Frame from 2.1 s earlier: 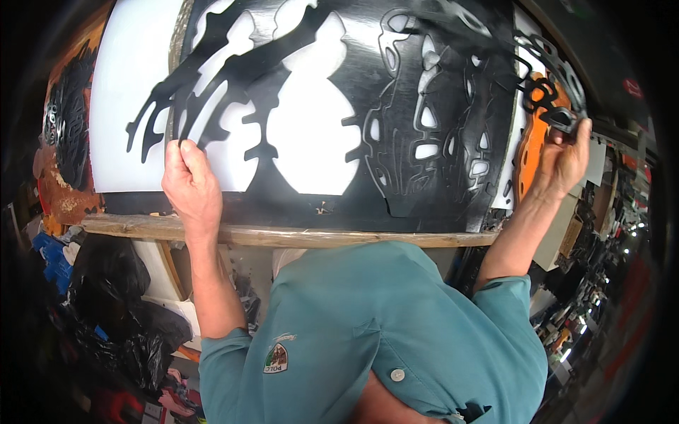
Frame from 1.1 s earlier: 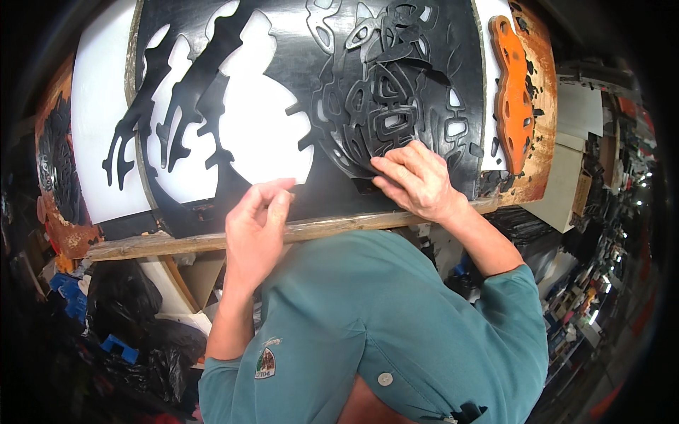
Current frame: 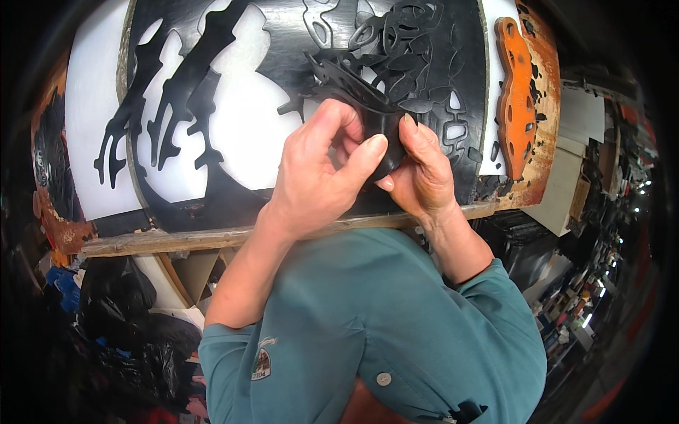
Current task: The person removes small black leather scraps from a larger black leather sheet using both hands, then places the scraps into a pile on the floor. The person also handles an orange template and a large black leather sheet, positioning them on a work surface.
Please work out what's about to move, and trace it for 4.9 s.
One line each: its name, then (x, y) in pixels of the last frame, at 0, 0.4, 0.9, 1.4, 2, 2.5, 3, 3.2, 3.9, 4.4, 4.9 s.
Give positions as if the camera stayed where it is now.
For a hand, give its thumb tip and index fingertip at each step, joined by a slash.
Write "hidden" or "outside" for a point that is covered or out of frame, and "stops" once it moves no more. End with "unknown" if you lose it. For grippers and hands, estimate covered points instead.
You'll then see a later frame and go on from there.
bunch of perforated black leather cutouts: (369, 101) (372, 95) (366, 97) (361, 96) (356, 97) (429, 80) (405, 62) (384, 74) (561, 68) (470, 94) (430, 120)
forked black leather strip: hidden hidden hidden hidden hidden hidden hidden (348, 91) (340, 79) (334, 89) (334, 89)
left hand: (378, 140)/(357, 137) (333, 124)/(337, 127) (373, 131)/(347, 135) (353, 130)/(340, 144) (309, 130)/(315, 144) (222, 131)/(237, 146) (377, 169)/(341, 131) (412, 157)/(376, 140) (292, 170)/(287, 176) (338, 243)/(347, 222) (382, 223)/(369, 199)
right hand: (410, 117)/(379, 125) (417, 96)/(370, 94) (398, 110)/(373, 120) (391, 110)/(368, 119) (385, 114)/(363, 119) (494, 71)/(477, 66) (477, 73)/(443, 67) (443, 77)/(412, 80) (636, 119)/(626, 92) (464, 155)/(464, 141) (439, 170)/(443, 157)

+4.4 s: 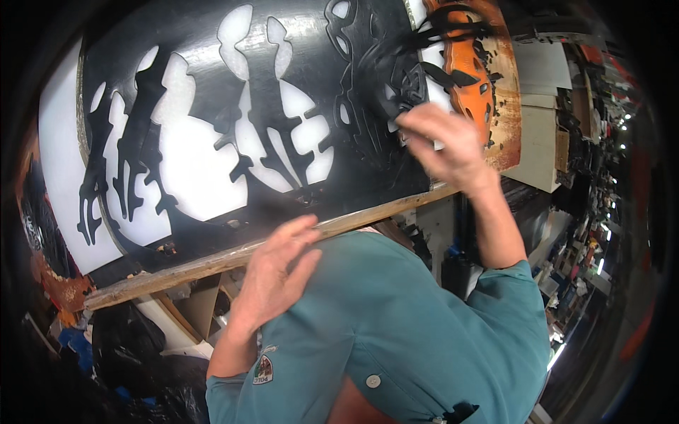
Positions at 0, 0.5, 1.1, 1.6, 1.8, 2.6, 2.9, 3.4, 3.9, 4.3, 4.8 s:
bunch of perforated black leather cutouts: (403, 69) (373, 106) (374, 110) (373, 114) (369, 113) (391, 90) (406, 84) (407, 87) (406, 92) (407, 90) (417, 96)
left hand: (311, 249)/(316, 226) (349, 220)/(336, 200) (347, 192)/(324, 191) (360, 172)/(351, 150) (360, 175)/(354, 157) (362, 160)/(342, 142) (433, 149)/(397, 140) (404, 135)/(387, 132) (399, 130)/(386, 142) (291, 130)/(320, 154) (408, 146)/(387, 134)
right hand: (414, 131)/(408, 117) (396, 154)/(395, 139) (401, 159)/(402, 143) (394, 195)/(392, 162) (399, 196)/(391, 162) (431, 117)/(415, 118) (444, 96)/(417, 93) (433, 105)/(409, 103) (435, 110)/(414, 99) (447, 88)/(424, 84) (442, 108)/(424, 99)

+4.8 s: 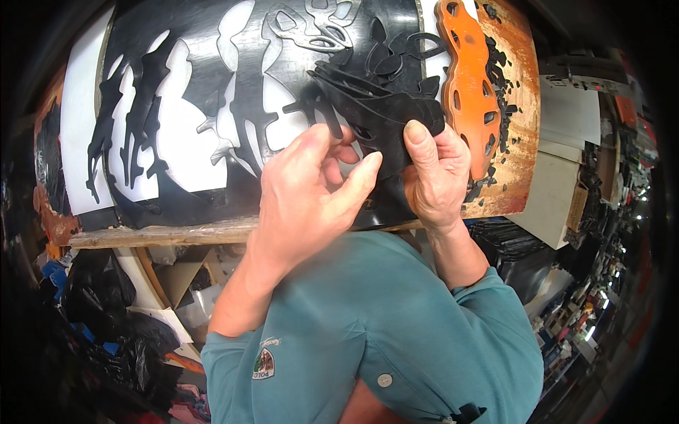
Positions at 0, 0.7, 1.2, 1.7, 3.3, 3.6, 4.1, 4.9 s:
bunch of perforated black leather cutouts: (382, 108) (410, 98) (402, 111) (386, 110) (359, 102) (356, 102) (389, 91) (390, 85)
forked black leather strip: hidden hidden hidden hidden (310, 111) (308, 115) (350, 117) (350, 117)
left hand: (365, 162)/(345, 146) (257, 134)/(258, 125) (371, 122)/(358, 92) (367, 117)/(368, 102) (330, 115)/(342, 117) (326, 128)/(334, 123) (314, 192)/(320, 173) (351, 152)/(352, 164)
right hand: (408, 125)/(392, 112) (466, 115)/(444, 97) (443, 126)/(411, 104) (421, 114)/(387, 104) (386, 107)/(371, 103) (388, 106)/(371, 101) (439, 88)/(418, 83) (441, 86)/(418, 72)

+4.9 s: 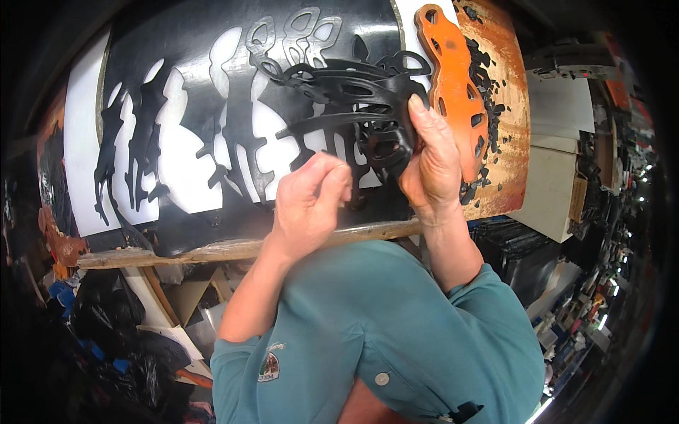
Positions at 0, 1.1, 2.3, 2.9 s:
forked black leather strip: (339, 132) (259, 103) hidden (59, 181)
left hand: (340, 167)/(342, 179) (298, 139)/(295, 120) unknown

